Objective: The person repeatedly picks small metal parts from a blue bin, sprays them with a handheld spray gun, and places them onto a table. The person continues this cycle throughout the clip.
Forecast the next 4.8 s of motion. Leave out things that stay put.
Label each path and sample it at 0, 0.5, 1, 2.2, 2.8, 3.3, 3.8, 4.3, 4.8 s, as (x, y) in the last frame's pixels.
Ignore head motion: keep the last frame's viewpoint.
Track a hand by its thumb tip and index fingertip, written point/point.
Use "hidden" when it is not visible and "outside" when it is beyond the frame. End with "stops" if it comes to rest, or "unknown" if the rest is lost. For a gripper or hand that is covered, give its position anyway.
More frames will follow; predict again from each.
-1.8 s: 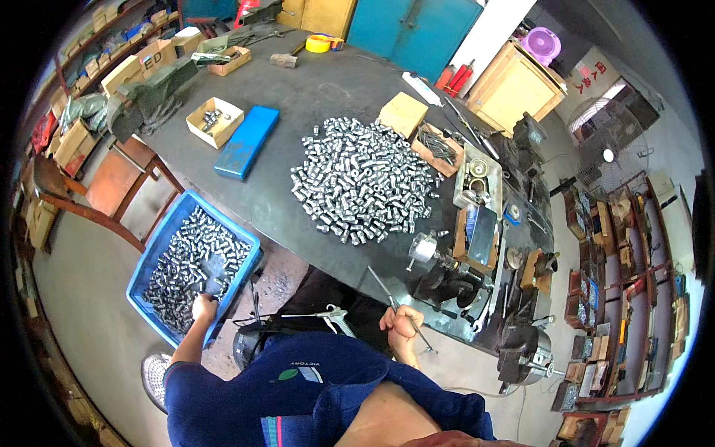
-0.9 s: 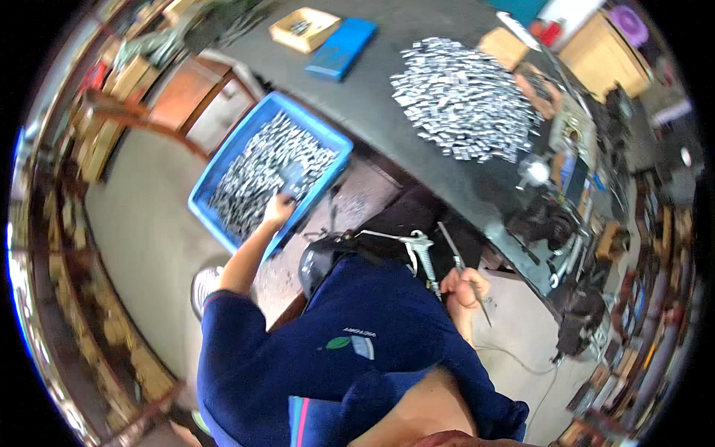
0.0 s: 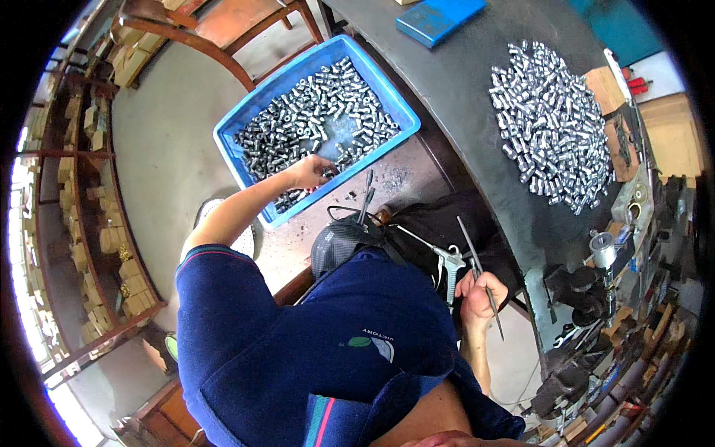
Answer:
long thin metal file: (480, 275) (473, 276) (466, 277) (467, 276) (479, 293) (470, 295) (465, 274) (488, 292) (477, 286)
short metal plug gauge: hidden (455, 274) (454, 264) (457, 265) (467, 291) (455, 291) (452, 259) (477, 288) (467, 279)
small steel fitting: (328, 172) (311, 164) (439, 232) (454, 245) (434, 214) (433, 214) (439, 214) (525, 78) hidden
left hand: (324, 182)/(334, 175) (321, 172)/(311, 174) (446, 214)/(445, 233) (458, 258)/(460, 251) (435, 224)/(443, 214) (431, 219)/(442, 209) (436, 222)/(448, 211) (533, 95)/(537, 75) (325, 142)/(335, 134)
right hand: (477, 288)/(476, 296) (461, 282)/(468, 292) (452, 280)/(467, 291) (452, 281)/(458, 291) (465, 302)/(479, 316) (457, 307)/(472, 320) (453, 277)/(463, 289) (478, 301)/(477, 313) (472, 295)/(472, 310)

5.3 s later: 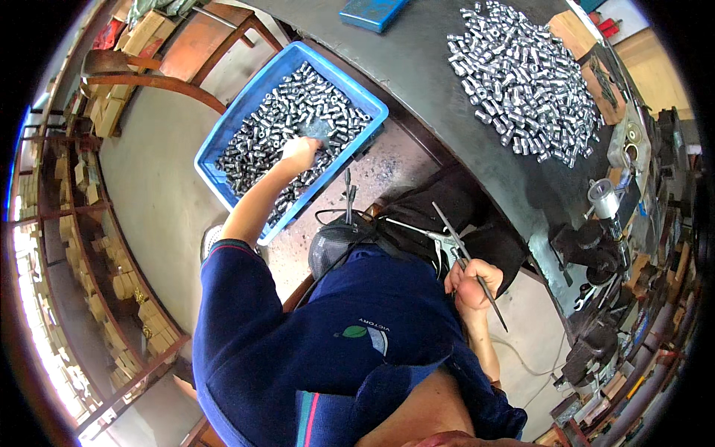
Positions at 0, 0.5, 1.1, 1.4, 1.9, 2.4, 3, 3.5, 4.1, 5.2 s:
long thin metal file: (470, 264) (471, 261) (465, 259) (467, 258) (467, 279) (472, 253) (482, 271) (476, 266) (473, 267) (468, 261)
short metal plug gauge: (459, 258) (454, 253) (450, 249) (449, 243) (448, 277) (454, 247) (469, 267) (465, 262) (461, 263) (448, 245)
small steel fitting: hidden (414, 203) (439, 233) (443, 227) (419, 194) (426, 177) hidden hidden hidden hidden
small steel fitting: hidden hidden hidden hidden hidden hidden hidden hidden (322, 150) (429, 231)
left hand: (312, 155)/(316, 150) (410, 212)/(417, 197) (441, 240)/(443, 235) (443, 237)/(447, 231) (417, 204)/(426, 189) (426, 186)/(435, 171) (468, 43)/(467, 28) (320, 157)/(322, 146) (322, 159)/(321, 154) (434, 211)/(430, 231)
right hand: (461, 275)/(469, 288) (454, 274)/(472, 283) (447, 273)/(462, 274) (453, 262)/(468, 272) (452, 296)/(475, 303) (457, 264)/(474, 277) (466, 278)/(482, 292) (465, 273)/(476, 291) (462, 273)/(473, 293) (450, 277)/(466, 277)

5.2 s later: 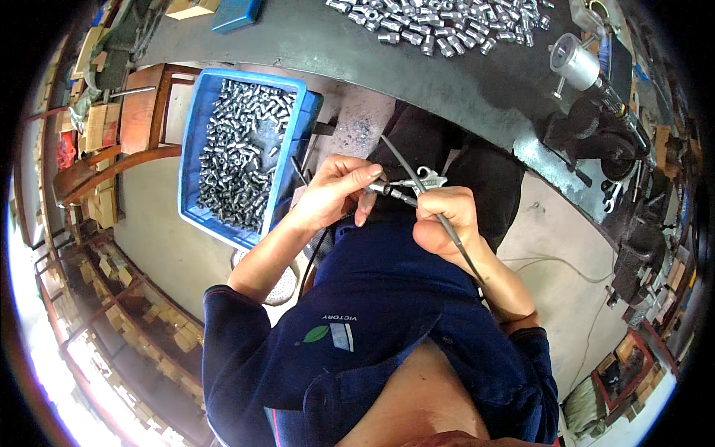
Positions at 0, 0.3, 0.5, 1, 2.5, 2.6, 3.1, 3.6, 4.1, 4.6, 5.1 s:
long thin metal file: (432, 205) (431, 202) (435, 200) (430, 226) (421, 187) (444, 183) (460, 205) (440, 201) (442, 205) (441, 207) (447, 212)
short metal plug gauge: (401, 196) (406, 194) (409, 190) (404, 231) (387, 176) (427, 188) (442, 205) (426, 202) (427, 204) (412, 201) (411, 197)
small steel fitting: (379, 188) (391, 185) (393, 179) (349, 153) (377, 148) (362, 111) hidden hidden hidden hidden hidden
small steel fitting: hidden hidden hidden hidden hidden hidden hidden hidden (275, 168) (274, 173) (251, 155)
left hand: (372, 165)/(383, 187) (392, 185)/(397, 181) (397, 188)/(401, 176) (357, 160)/(357, 143) (378, 155)/(382, 136) (363, 115)/(367, 100) outside (271, 177)/(271, 167) (281, 173)/(277, 168) (273, 176)/(274, 170) (257, 161)/(257, 162)
right hand: (412, 233)/(441, 222) (410, 223)/(437, 219) (420, 212)/(441, 214) (413, 261)/(450, 249) (404, 198)/(425, 199) (436, 207)/(459, 214) (443, 222)/(466, 232) (429, 220)/(459, 226) (433, 221)/(458, 229) (422, 221)/(435, 233) (425, 227)/(434, 235)

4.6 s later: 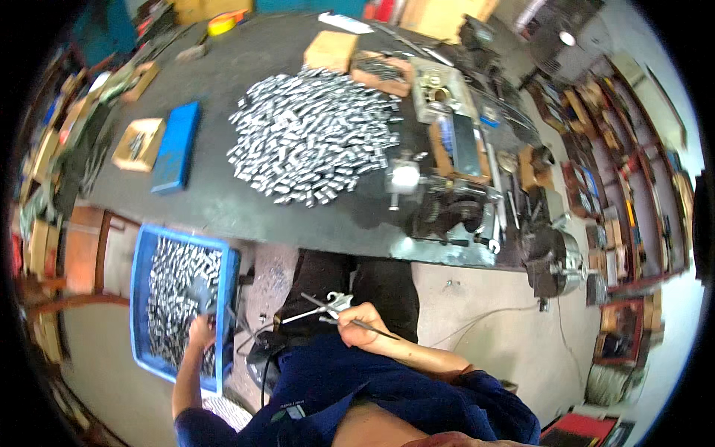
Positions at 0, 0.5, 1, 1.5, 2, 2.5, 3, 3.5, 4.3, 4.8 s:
long thin metal file: (352, 317) (357, 319) (345, 312) (341, 312) (352, 325) (333, 317) (366, 311) (358, 313) (355, 316) (352, 316)
short metal plug gauge: (328, 320) (326, 316) (323, 313) (320, 309) (337, 335) (305, 315) (352, 315) (347, 318) (342, 321) (331, 316)
small steel fitting: (211, 322) (191, 305) (296, 307) (305, 305) (277, 293) (305, 302) (257, 142) hidden hidden hidden
small steel fitting: hidden hidden hidden hidden hidden hidden hidden hidden (192, 294) (307, 310)
left hand: (211, 324)/(210, 319) (197, 310)/(197, 312) (286, 292)/(300, 304) (310, 306)/(311, 300) (282, 299)/(281, 287) (304, 310)/(303, 294) (264, 151)/(259, 131) (189, 282)/(189, 269) (202, 298)/(201, 295) (295, 299)/(311, 312)
right hand: (340, 332)/(354, 337) (343, 335)/(354, 339) (336, 331)/(355, 324) (324, 328)/(347, 321) (350, 345)/(375, 338) (317, 327)/(335, 321) (357, 328)/(377, 327) (352, 327)/(371, 329) (349, 329)/(366, 328) (343, 332)/(365, 326)

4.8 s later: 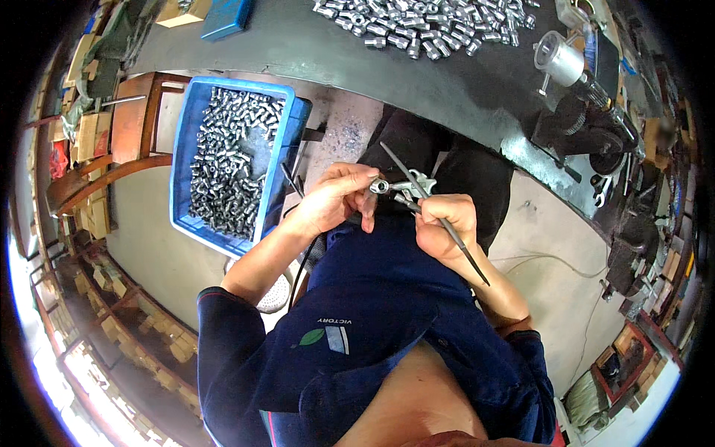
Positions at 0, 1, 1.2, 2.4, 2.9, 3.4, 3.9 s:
long thin metal file: (435, 210) (431, 233) (428, 234) (445, 212) (429, 211) (420, 215) (418, 220)
short metal plug gauge: (408, 202) (407, 240) (401, 236) (429, 212) (416, 212) (395, 212) (393, 212)
small steel fitting: (379, 187) (353, 159) (355, 161) hidden hidden hidden hidden
left hand: (367, 169)/(383, 190) (357, 165)/(360, 150) (359, 169)/(360, 152) (241, 121)/(240, 121) (280, 178)/(274, 174) (272, 174)/(274, 176) (262, 177)/(264, 175)
right hand: (417, 227)/(446, 227) (420, 262)/(449, 259) (420, 258)/(446, 255) (430, 220)/(457, 240) (418, 229)/(442, 240) (405, 229)/(422, 240) (406, 233)/(423, 238)

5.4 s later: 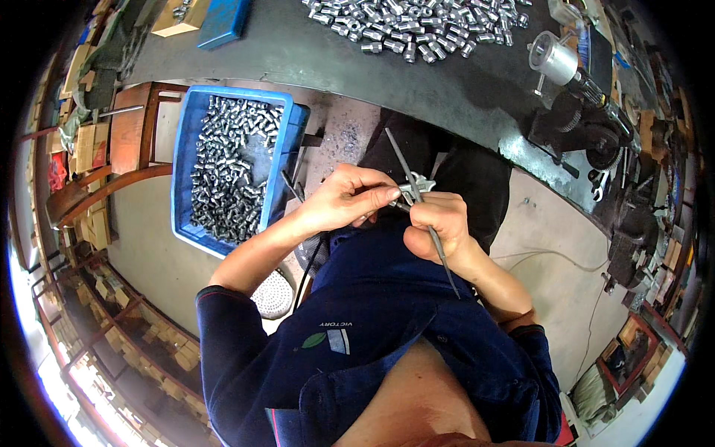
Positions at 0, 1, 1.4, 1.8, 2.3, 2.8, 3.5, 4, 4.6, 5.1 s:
long thin metal file: (425, 211) (418, 211) (480, 206) (456, 214) (442, 208) (432, 210) (443, 215) (430, 214) (428, 206) (428, 203)
short metal plug gauge: (402, 206) (385, 199) (458, 202) (438, 215) (427, 209) (417, 213) (426, 216) (403, 211) (399, 197) (401, 196)
small steel fitting: (385, 197) (382, 166) (364, 45) hidden hidden hidden hidden hidden hidden hidden
small steel fitting: hidden hidden hidden hidden hidden hidden (264, 188) (355, 186) (371, 188) (378, 184)
left hand: (396, 198)/(399, 200) (380, 177)/(385, 157) (363, 53)/(364, 43) (304, 17)/(303, 10) (268, 190)/(267, 183) (271, 198)/(274, 189) (262, 198)/(264, 186) (351, 198)/(358, 180) (356, 167)/(376, 193) (382, 193)/(387, 181)
right hand: (411, 229)/(433, 226) (401, 224)/(423, 222) (467, 213)/(480, 232) (434, 226)/(461, 239) (425, 216)/(448, 230) (418, 229)/(441, 233) (426, 228)/(444, 234) (408, 238)/(444, 231) (408, 229)/(436, 221) (409, 220)/(429, 219)

